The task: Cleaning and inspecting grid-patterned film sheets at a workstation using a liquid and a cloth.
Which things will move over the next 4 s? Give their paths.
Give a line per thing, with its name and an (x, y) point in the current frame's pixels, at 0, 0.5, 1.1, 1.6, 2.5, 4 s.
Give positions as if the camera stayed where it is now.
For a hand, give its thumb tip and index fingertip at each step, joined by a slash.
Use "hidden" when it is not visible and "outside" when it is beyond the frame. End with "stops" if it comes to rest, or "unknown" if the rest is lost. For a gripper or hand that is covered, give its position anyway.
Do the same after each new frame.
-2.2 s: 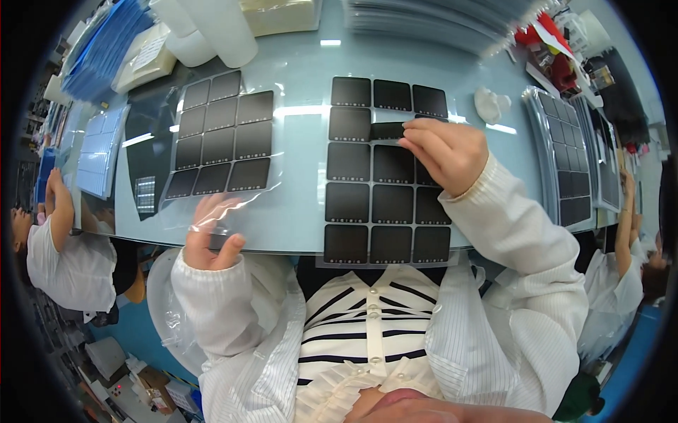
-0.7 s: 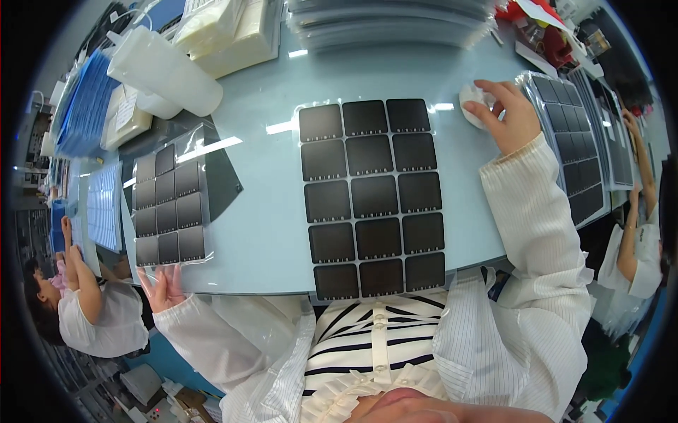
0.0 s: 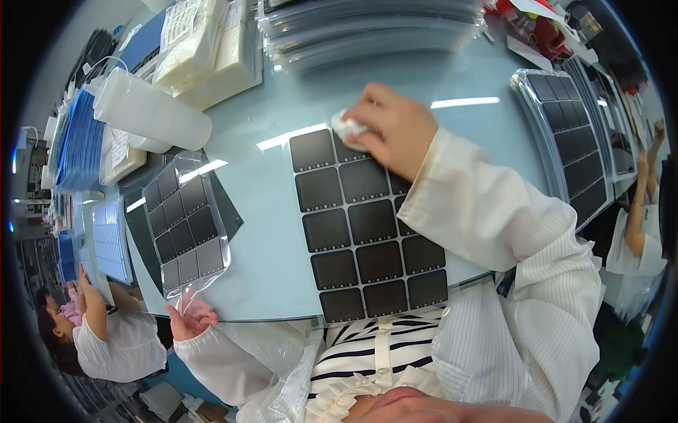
crumpled white cloth: (350, 129) (338, 255) (462, 149) (490, 141) stops
film sheet with grid of fifteen dark panels: (372, 221) (372, 221) (372, 221) (372, 221) (370, 212) (567, 148)
left hand: (165, 304)/(185, 293) (237, 322)/(263, 323) (296, 262)/(295, 223) (296, 260)/(291, 222) (299, 263)/(293, 222) (293, 256)/(290, 222)
right hand: (350, 147)/(352, 129) (353, 234)/(356, 223) (452, 149)/(464, 136) (473, 294)/(467, 275) (419, 303)/(408, 312) (612, 186)/(620, 187)

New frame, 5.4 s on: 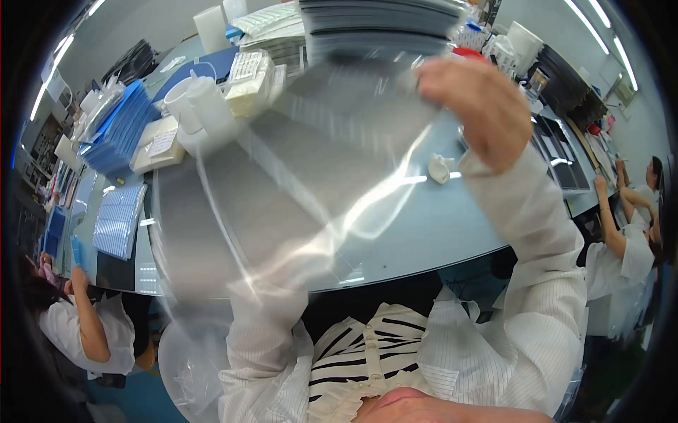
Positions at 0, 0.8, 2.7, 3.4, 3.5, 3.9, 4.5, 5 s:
film sheet with grid of fifteen dark panels: (291, 180) (367, 249) (371, 245) (362, 248) (362, 249) (348, 251) (344, 251) (360, 235)
left hand: (297, 237)/(308, 217) (303, 245)/(310, 234) (293, 251)/(294, 259) (280, 251)/(281, 258) (280, 251)/(280, 257) (264, 253)/(267, 258) (255, 255)/(260, 255) (268, 258)/(284, 259)
right hand: (450, 95)/(439, 82) (439, 214)/(435, 209) (432, 224)/(444, 234) (424, 236)/(431, 241) (424, 236)/(433, 242) (414, 242)/(422, 246) (411, 240)/(417, 245) (430, 200)/(427, 199)

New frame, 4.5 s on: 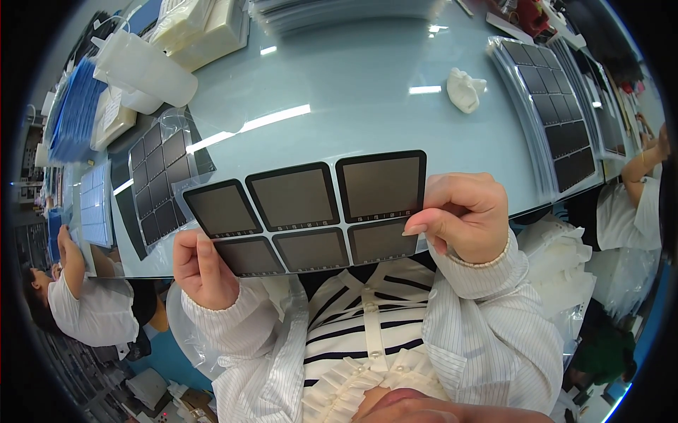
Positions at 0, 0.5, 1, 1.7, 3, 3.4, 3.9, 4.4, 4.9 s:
film sheet with grid of fifteen dark panels: (308, 235) (325, 218) (323, 212) (405, 219) (387, 190) (361, 192) (310, 188) (287, 190) (294, 149)
left hand: (201, 245)/(208, 242) (211, 253)/(234, 245) (224, 245)/(241, 238) (303, 266)/(299, 273) (292, 262)/(288, 268) (268, 257)/(269, 265) (224, 252)/(233, 244) (202, 253)/(214, 243) (198, 253)/(216, 246)
right hand: (412, 220)/(421, 225) (448, 159)/(444, 157) (449, 153)/(444, 139) (511, 154)/(508, 144) (519, 94)/(510, 73) (511, 91)/(500, 65) (463, 81)/(442, 59) (444, 74)/(420, 43) outside

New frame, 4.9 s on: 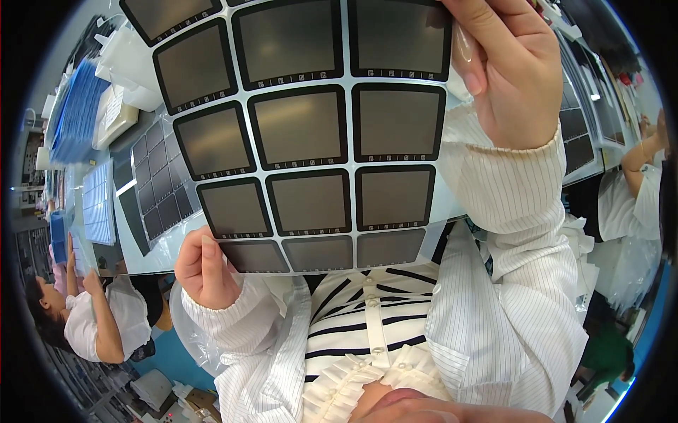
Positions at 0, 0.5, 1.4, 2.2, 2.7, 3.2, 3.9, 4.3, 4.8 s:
film sheet with grid of fifteen dark panels: (300, 129) (323, 131) (392, 75) (354, 59) (275, 61) (259, 69) (334, 116) (345, 127) (345, 132)
left hand: (203, 241)/(221, 233) (225, 243)/(238, 238) (273, 230)/(278, 219) (230, 219)/(238, 226) (186, 227)/(198, 227) (175, 235)/(188, 230) (247, 214)/(250, 185) (262, 229)/(262, 190) (263, 236)/(262, 197)

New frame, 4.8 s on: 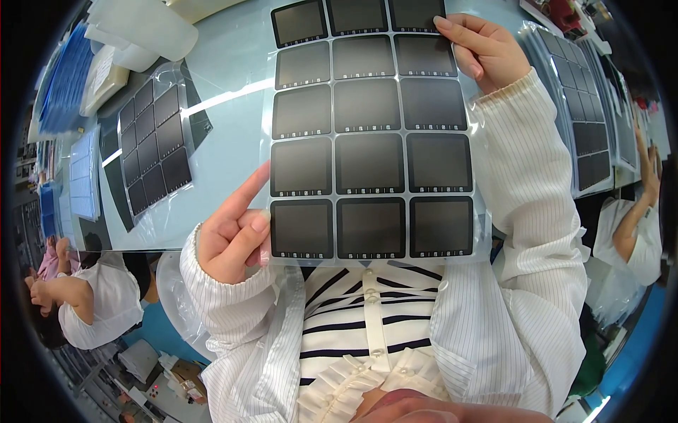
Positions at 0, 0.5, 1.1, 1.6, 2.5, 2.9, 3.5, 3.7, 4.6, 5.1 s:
film sheet with grid of fifteen dark panels: (367, 105) (364, 107) (352, 94) (348, 102) (361, 108) (360, 129) (346, 163) (346, 168) (341, 184) (343, 174)
left hand: (260, 220)/(260, 172) (256, 222)/(257, 173) (229, 240)/(294, 185) (353, 228)/(380, 232) (309, 268)/(338, 211) (267, 237)/(260, 193) (267, 264)/(254, 210) (269, 270)/(256, 214) (275, 280)/(259, 218) (274, 263)/(263, 211)
right hand: (448, 22)/(436, 24) (439, 19)/(442, 31) (446, 22)/(435, 24) (441, 23)/(430, 23) (446, 18)/(440, 27) (437, 31)/(433, 40) (423, 49)/(434, 65) (424, 50)/(437, 69) (413, 73)/(435, 86) (429, 63)/(432, 50)

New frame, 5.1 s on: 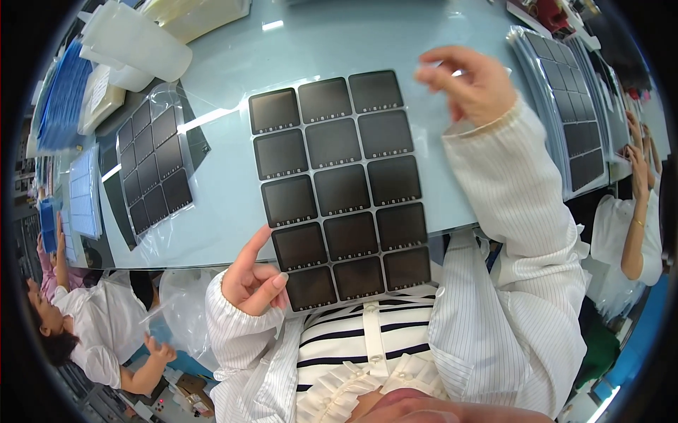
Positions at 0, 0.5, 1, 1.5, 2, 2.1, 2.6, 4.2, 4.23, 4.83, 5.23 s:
crumpled white cloth: (490, 72) (487, 76) (413, 144) (416, 153) (404, 173) (429, 121) (333, 202) (370, 145) (402, 114) (384, 220) (423, 220)
film sheet with grid of fifteen dark panels: (341, 189) (337, 185) (332, 186) (332, 189) (334, 185) (337, 184) (333, 180) (352, 162) (357, 160) (350, 164) (350, 162)
left hand: (277, 278)/(265, 228) (272, 273)/(260, 222) (269, 273)/(257, 222) (266, 275)/(256, 223) (272, 271)/(252, 218) (273, 267)/(248, 216) (274, 260)/(242, 214) (279, 241)/(264, 204) stops
right hand: (421, 77)/(423, 63) (476, 76)/(481, 55) (401, 153)/(401, 135) (395, 163)/(406, 147) (397, 176)/(400, 159) (407, 136)/(415, 118) (337, 189)/(336, 169) (371, 122)/(372, 104) (384, 105)/(389, 87) (385, 212)/(387, 194) (422, 201)/(423, 184)

